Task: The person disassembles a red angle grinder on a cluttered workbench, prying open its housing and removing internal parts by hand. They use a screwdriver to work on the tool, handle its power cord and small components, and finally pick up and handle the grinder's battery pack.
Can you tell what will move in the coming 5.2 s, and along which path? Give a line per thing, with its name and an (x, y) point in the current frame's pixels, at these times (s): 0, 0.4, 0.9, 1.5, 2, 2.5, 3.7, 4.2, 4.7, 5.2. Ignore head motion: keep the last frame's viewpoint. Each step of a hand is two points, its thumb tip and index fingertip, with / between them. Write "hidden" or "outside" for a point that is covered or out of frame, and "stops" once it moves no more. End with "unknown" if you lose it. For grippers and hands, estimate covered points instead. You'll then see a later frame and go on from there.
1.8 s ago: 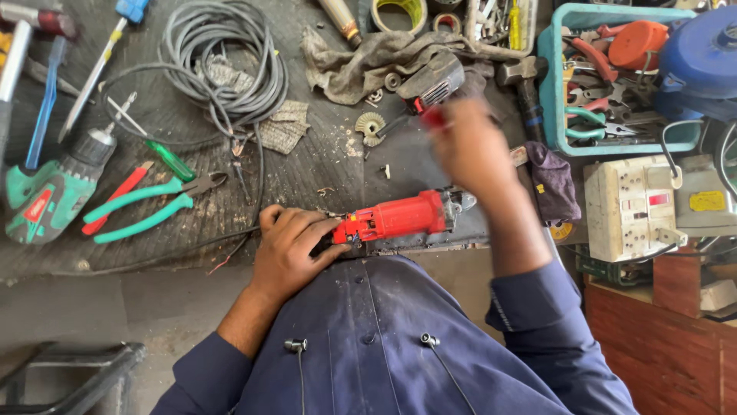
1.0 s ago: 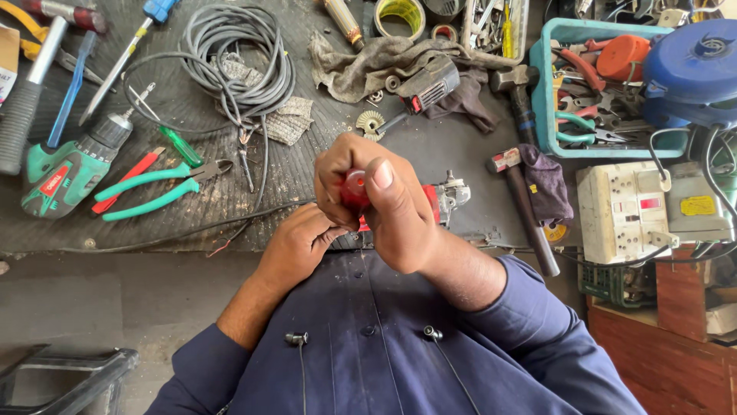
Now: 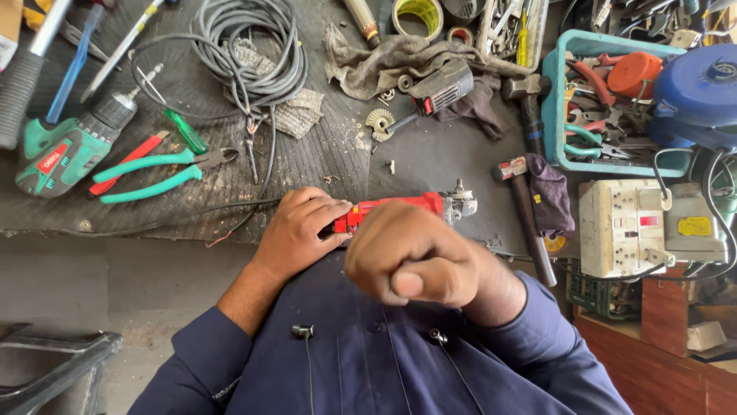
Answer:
red angle grinder body: (401, 205) (348, 217) (428, 204) (414, 204) (402, 209) (407, 209) (398, 213) (398, 213) (391, 218) (389, 225)
red-handled screwdriver: (405, 231) (414, 239) (412, 253) (371, 266) (370, 270) (379, 280) (500, 133) (500, 156) stops
black power cord: (196, 211) (196, 211) (196, 211) (196, 211) (196, 211) (196, 211) (195, 218) (193, 222) (194, 230) (188, 231)
left hand: (346, 238)/(347, 205) (344, 239)/(346, 206) (349, 243)/(358, 208) (349, 253)/(356, 233) (345, 247)/(348, 235) (349, 242)/(345, 228) (314, 212)/(311, 201) (323, 209)/(328, 196) (329, 204)/(329, 195) (337, 214)/(337, 216)
right hand: (382, 269)/(384, 286) (440, 265)/(402, 246) (453, 239)/(381, 264) (367, 259)/(354, 254) (365, 257)/(355, 247) (360, 267)/(351, 249) (510, 171)/(511, 157) (449, 200)/(454, 184) (397, 247)/(396, 201) (404, 250)/(394, 210)

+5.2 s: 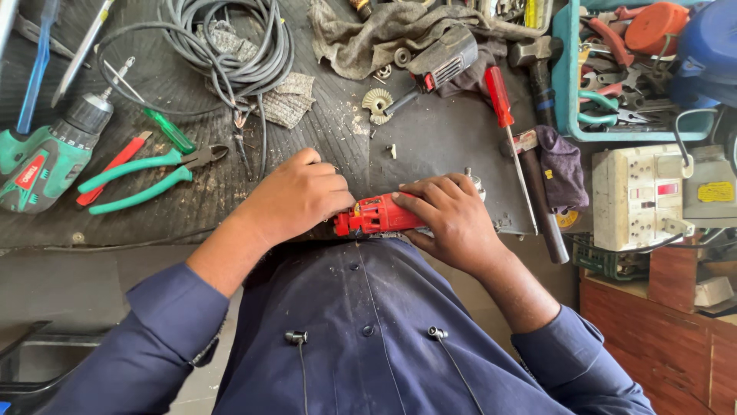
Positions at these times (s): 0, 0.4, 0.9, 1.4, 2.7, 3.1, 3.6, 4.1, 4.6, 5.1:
red angle grinder body: (394, 212) (400, 202) (410, 188) (405, 196) (390, 195) (391, 206) (393, 205) (391, 203) (393, 197) (392, 194)
dirty grey rag: (366, 39) (366, 39) (366, 39) (366, 39) (366, 39) (366, 39) (366, 39) outside (286, 43) outside
coiled grey cable: (230, 41) (230, 41) (230, 41) (230, 41) (230, 41) (230, 41) (230, 41) (230, 41) (232, 4) outside
black power cord: (184, 235) (206, 245) (312, 199) (312, 206) (248, 222) (259, 221) stops
left hand: (338, 204)/(339, 206) (335, 181)/(327, 172) (324, 201)/(313, 198) (323, 214)/(316, 207) (109, 175)/(96, 180) (206, 141)/(196, 116) (313, 77)/(346, 62) outside (278, 94)/(258, 61) outside
right hand: (411, 236)/(398, 196) (412, 223)/(406, 181) (429, 212)/(412, 166) (418, 217)/(403, 180) (386, 220)/(388, 174) (381, 228)/(388, 182) (383, 228)/(388, 182) (383, 224)/(388, 179) (383, 220)/(389, 174) (381, 218)/(390, 175)

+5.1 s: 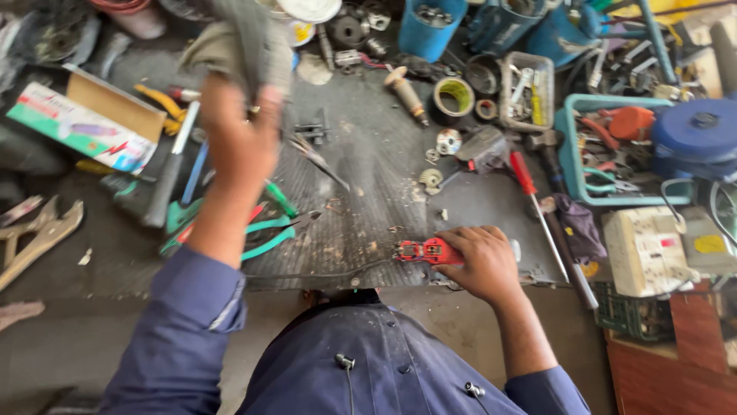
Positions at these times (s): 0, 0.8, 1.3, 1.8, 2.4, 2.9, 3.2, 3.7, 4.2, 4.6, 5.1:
red angle grinder body: (443, 251) (444, 249) (446, 253) (440, 258) (434, 264) (426, 260) (428, 258) (431, 245) (431, 244) (426, 246) (420, 246)
small yellow screwdriver: hidden hidden hidden (175, 248) (397, 257) (371, 229) (376, 231) (370, 235) (368, 236) (367, 236) (359, 243)
dirty grey rag: (225, 52) (382, 151) stops
coiled grey cable: (253, 46) (384, 151) stops
left hand: (280, 85)/(247, 93) (154, 204)/(141, 186) unknown
right hand: (435, 271)/(441, 236) (439, 264)/(443, 231) (436, 271)/(445, 235) (414, 268)/(431, 248) (421, 263)/(423, 258) (418, 251)/(423, 252) (417, 245)/(421, 243) (425, 260)/(422, 248) (424, 260)/(422, 245) (425, 258)/(419, 245) (420, 254)/(417, 241)

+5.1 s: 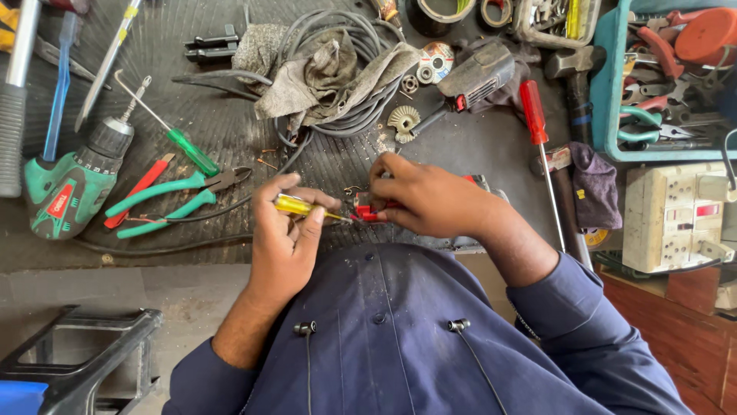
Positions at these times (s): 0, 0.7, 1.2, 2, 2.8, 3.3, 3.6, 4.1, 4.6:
red angle grinder body: (386, 210) (403, 191) (398, 194) (401, 215) (407, 218) (433, 215) (410, 221) (458, 215) (443, 221)
small yellow screwdriver: (302, 207) (348, 229) (338, 211) (329, 186) (359, 199) (369, 195) (375, 193) (377, 211) (379, 228)
black power cord: (196, 243) (206, 222) (210, 227) stops
left hand: (319, 212)/(296, 177) (351, 236)/(350, 220) (344, 219)/(338, 206) (347, 193)/(355, 185) (377, 210)/(368, 165) (398, 215)/(406, 168) (378, 207)/(399, 165) (380, 240)/(412, 191) (377, 237)/(399, 197)
right hand: (384, 220)/(382, 203) (396, 210)/(400, 170) (397, 209)/(378, 181) (394, 238)/(394, 200) (394, 237)/(399, 212) (391, 235)/(401, 216) (393, 237)/(400, 219) (392, 241)/(399, 222) (391, 246)/(398, 229)

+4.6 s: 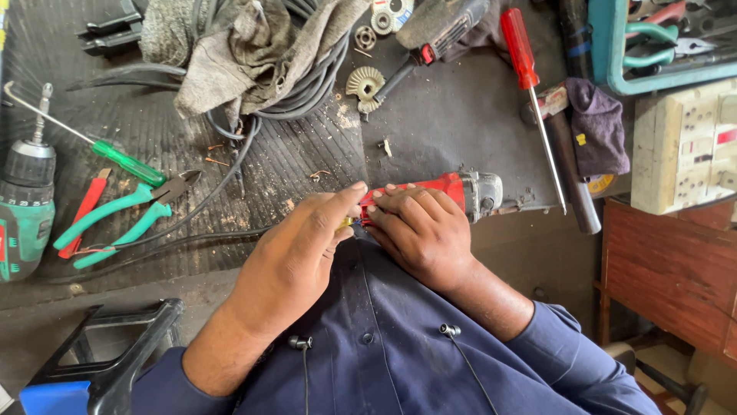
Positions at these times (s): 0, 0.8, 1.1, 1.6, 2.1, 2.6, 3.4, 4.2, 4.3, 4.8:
red angle grinder body: (424, 194) (440, 187) (418, 193) (413, 192) stops
small yellow screwdriver: (344, 221) (346, 210) (346, 205) (337, 202) (348, 216) (336, 196) (330, 202) (273, 191) (269, 199) (275, 192)
left hand: (347, 229)/(361, 184) (364, 207)/(370, 178) (348, 210)/(346, 151) (344, 205)/(336, 148) (351, 217)/(355, 166) (352, 201)/(341, 149) (355, 190)/(353, 144) (291, 174)/(242, 145) (288, 184)/(245, 159) (297, 179)/(260, 156)
right hand: (371, 229)/(374, 210) (368, 221)/(374, 204) (368, 221)/(376, 204) (368, 217)/(374, 195) stops

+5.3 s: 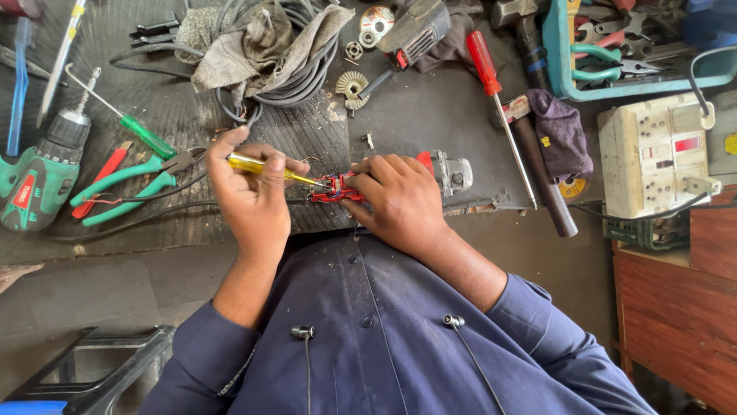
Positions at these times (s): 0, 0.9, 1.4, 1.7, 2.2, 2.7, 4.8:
red angle grinder body: (389, 181) (394, 181) (394, 184) (391, 182) (390, 182) (390, 182) (360, 148)
small yellow screwdriver: (260, 167) (314, 164) (336, 186) (328, 177) (284, 171) (277, 158) hidden
left hand: (279, 156)/(246, 132) (347, 166)/(324, 125) (337, 172)/(347, 132) (335, 160)/(339, 127) (296, 178)/(255, 137) (280, 156)/(266, 119) outside
right hand: (345, 204)/(355, 186) (346, 206)/(358, 188) (346, 204)/(356, 189) (346, 205)/(356, 189) (345, 203)/(355, 187) (345, 206)/(355, 186) (343, 171)/(349, 123)

